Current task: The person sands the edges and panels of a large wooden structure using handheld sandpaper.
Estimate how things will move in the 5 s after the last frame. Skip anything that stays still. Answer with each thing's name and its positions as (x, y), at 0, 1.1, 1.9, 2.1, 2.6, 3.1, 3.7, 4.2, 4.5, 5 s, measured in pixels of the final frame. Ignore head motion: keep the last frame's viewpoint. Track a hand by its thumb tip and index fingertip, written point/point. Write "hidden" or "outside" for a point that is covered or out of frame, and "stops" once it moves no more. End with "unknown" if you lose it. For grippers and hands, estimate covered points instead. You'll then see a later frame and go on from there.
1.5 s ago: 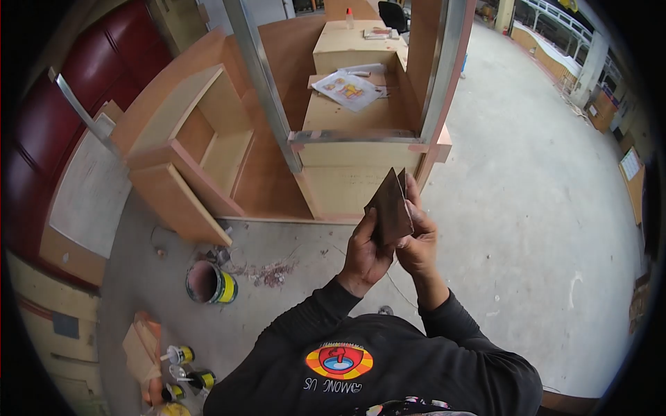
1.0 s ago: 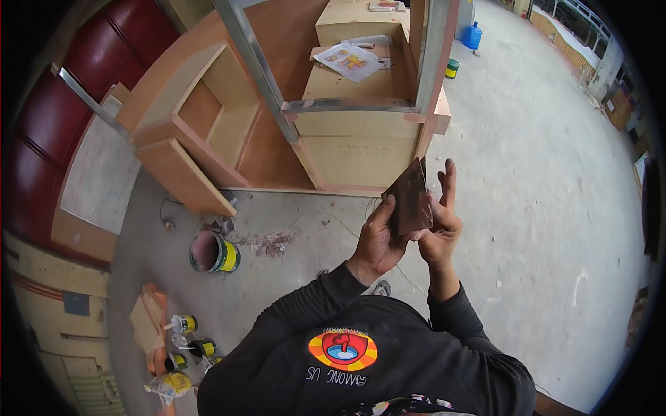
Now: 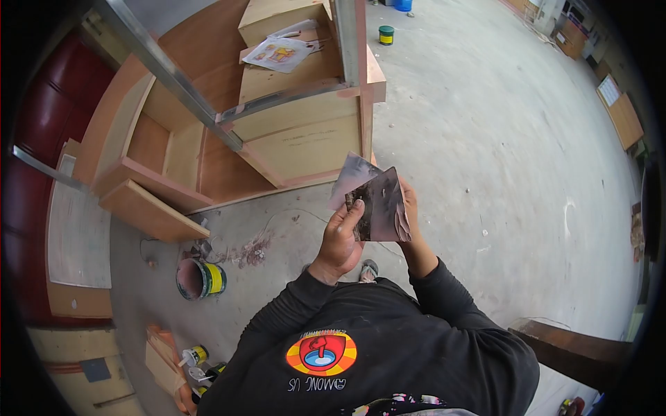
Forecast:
metal putty scraper with pink filler: (379, 207) (334, 180) (340, 177) (337, 173) (300, 139) (265, 105) (265, 87) (260, 88) (257, 93) (255, 100)
metal putty scraper with pink filler: (354, 179) (365, 186) (379, 193) (384, 193) (360, 140) (317, 111) (288, 101) (343, 105) (342, 99) (341, 89)
left hand: (359, 203)/(371, 193) (323, 181)/(323, 171) (315, 178)/(318, 168) (312, 174)/(316, 167) (284, 141)/(288, 139) (250, 103)/(256, 97) (256, 84)/(260, 86) (247, 80)/(253, 79) (246, 83)/(251, 82) (243, 91)/(248, 90)
right hand: (390, 181)/(379, 173) (382, 207)/(356, 198) (379, 203)/(376, 181) (396, 207)/(382, 190) (376, 164)/(352, 145) (322, 109)/(328, 105) (292, 118)/(279, 105) (345, 103)/(353, 102) (343, 97)/(351, 96) (333, 89)/(344, 87)

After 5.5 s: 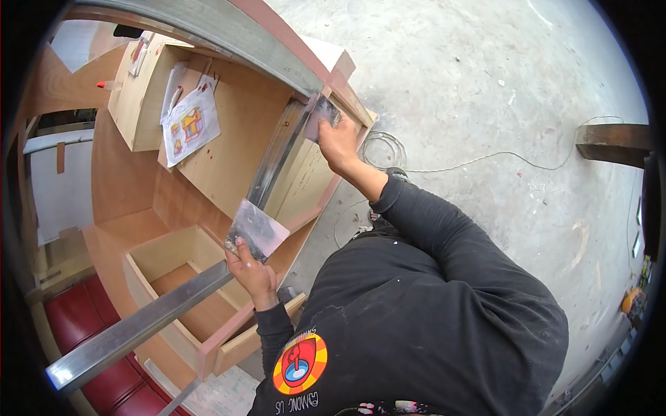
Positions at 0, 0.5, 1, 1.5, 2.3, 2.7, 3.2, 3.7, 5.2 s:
metal putty scraper with pink filler: (256, 232) (265, 226) (271, 207) (269, 257) (237, 308) (240, 322) (243, 317) (244, 318) (251, 318)
metal putty scraper with pink filler: (323, 119) (312, 133) (301, 191) (304, 213) (276, 306) (267, 277) (260, 247) (257, 243) (261, 253)
left hand: (237, 239)/(239, 229) (244, 232)/(245, 220) (255, 218)/(251, 210) (258, 269)/(258, 262) (229, 314)/(231, 310) (230, 329)/(230, 323) (234, 321)/(235, 316) (235, 321)/(237, 316) (242, 321)/(243, 314)
right hand: (323, 119)/(323, 107) (317, 139)/(314, 119) (335, 201)/(302, 197) (333, 208)/(299, 216) (294, 304)/(271, 307) (272, 269)/(259, 261) (272, 260)/(254, 262) (265, 255)/(249, 256) (272, 266)/(254, 263)

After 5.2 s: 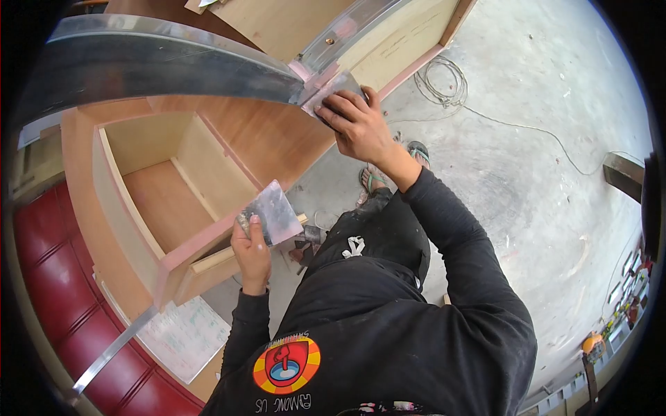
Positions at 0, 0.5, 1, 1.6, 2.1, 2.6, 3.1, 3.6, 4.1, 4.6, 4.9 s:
metal putty scraper with pink filler: (271, 214) (272, 216) (269, 218) (275, 200) (263, 193) (291, 206) (278, 208) (273, 214) (274, 216) stops
metal putty scraper with pink filler: (335, 95) (354, 80) (353, 72) (312, 178) (287, 187) (316, 160) (276, 169) (270, 176) (274, 179) stops
left hand: (253, 216)/(257, 206) (255, 218)/(259, 208) (253, 220)/(256, 209) (256, 202)/(259, 188) (247, 198)/(249, 182) (266, 208)/(273, 191) (256, 207)/(262, 191) (251, 214)/(257, 195) (255, 217)/(260, 198) stops
right hand: (340, 125)/(318, 107) (346, 110)/(326, 94) (345, 99)/(326, 80) (338, 203)/(307, 195) (320, 212)/(282, 197) (333, 155)/(321, 135) (322, 150)/(319, 108) (333, 120)/(319, 76) (327, 121)/(312, 80) (337, 109)/(318, 80) (334, 115)/(312, 82)

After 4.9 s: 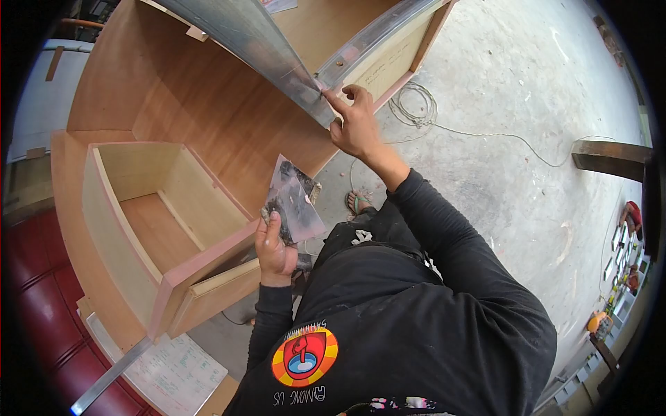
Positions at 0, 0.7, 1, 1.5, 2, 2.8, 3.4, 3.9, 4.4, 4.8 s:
metal putty scraper with pink filler: (295, 212) (298, 211) (300, 213) (301, 213) (299, 215) (301, 199) (361, 183) (396, 175) (429, 159) (497, 132)
metal putty scraper with pink filler: (295, 177) (297, 176) (304, 176) (323, 120) (320, 114) (342, 184) (418, 160) (416, 201) (477, 171) (481, 179)
left hand: (274, 212)/(280, 196) (278, 212)/(284, 196) (281, 210)/(286, 195) (281, 213)/(287, 199) (280, 215)/(287, 201) (279, 205)/(285, 190) (346, 183)/(346, 178) (385, 177)/(383, 170) (415, 161)/(413, 147) (487, 127)/(484, 114)
right hand: (342, 120)/(325, 91) (339, 181)/(308, 164) (329, 175)/(304, 174) (325, 128)/(325, 121) (318, 126)/(320, 105) (346, 198)/(334, 174) (435, 181)/(418, 171) (438, 208)/(419, 202) (487, 183)/(473, 164) (487, 180)/(479, 168)

